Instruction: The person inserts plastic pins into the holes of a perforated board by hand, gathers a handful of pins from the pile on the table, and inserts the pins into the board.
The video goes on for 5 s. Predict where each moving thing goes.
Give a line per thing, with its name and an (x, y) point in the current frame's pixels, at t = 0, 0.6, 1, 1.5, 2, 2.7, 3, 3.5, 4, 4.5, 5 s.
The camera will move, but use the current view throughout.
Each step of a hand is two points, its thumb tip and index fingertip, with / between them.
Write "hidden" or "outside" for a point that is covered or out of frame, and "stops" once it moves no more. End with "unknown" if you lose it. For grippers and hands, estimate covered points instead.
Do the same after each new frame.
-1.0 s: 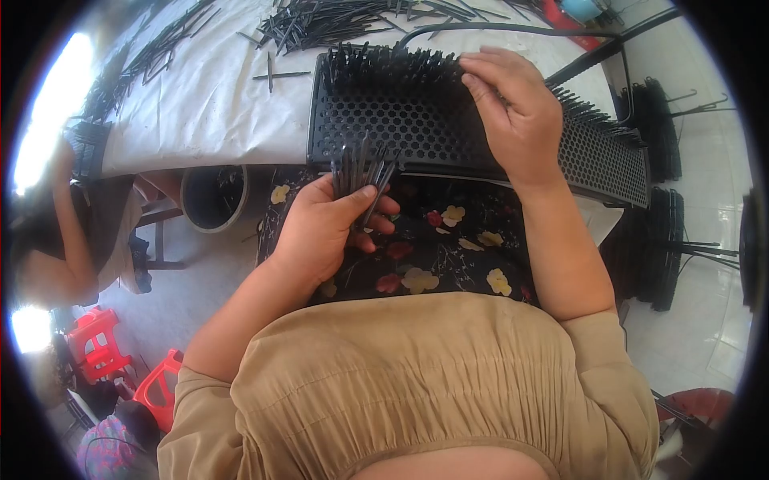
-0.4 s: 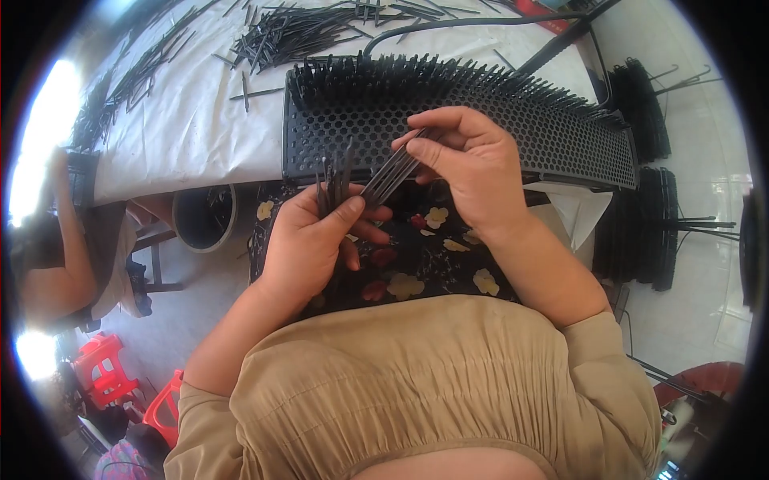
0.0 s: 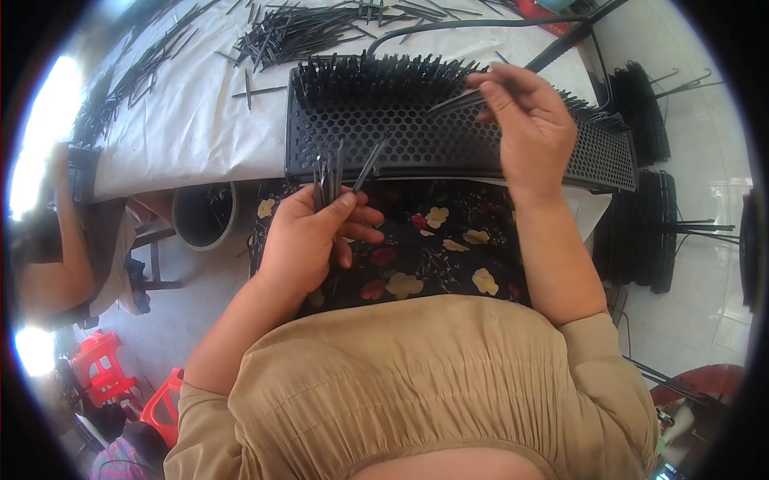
bundle of black plastic pins: (330, 182) (334, 182) (336, 182) (321, 183) (320, 191) (314, 204) (313, 185) (292, 175) (284, 177) (309, 181) (309, 183)
small bunch of black plastic pins: hidden hidden hidden hidden (343, 124) (290, 94) (285, 99) hidden hidden hidden hidden
right hand: (479, 88)/(480, 69) (441, 81)/(441, 64) (374, 153)/(367, 119) (342, 179)/(327, 128) (350, 93)/(354, 72) (306, 78)/(307, 62) (298, 84)/(294, 70) (316, 97)/(297, 71) (310, 155)/(291, 114) (344, 73)/(343, 53) (313, 94)/(298, 73)

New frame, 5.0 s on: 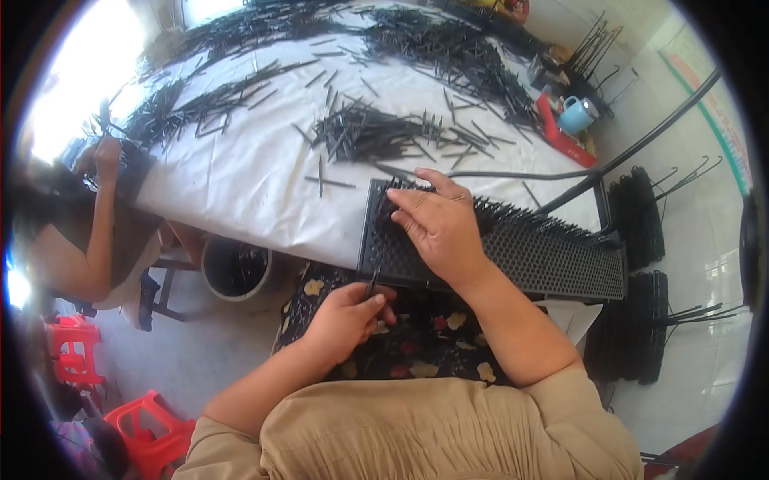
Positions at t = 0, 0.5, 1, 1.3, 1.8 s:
bundle of black plastic pins: (373, 281) (382, 285) (388, 272) (393, 275) (437, 218)
left hand: (381, 296)/(393, 295) (391, 301)/(407, 308) (387, 295)/(399, 293) (393, 299)/(398, 293) (381, 300)/(397, 274)
right hand: (400, 216)/(395, 197) (386, 290)/(381, 272) (393, 276)/(386, 249) (406, 267)/(402, 245) (452, 218)/(458, 208)

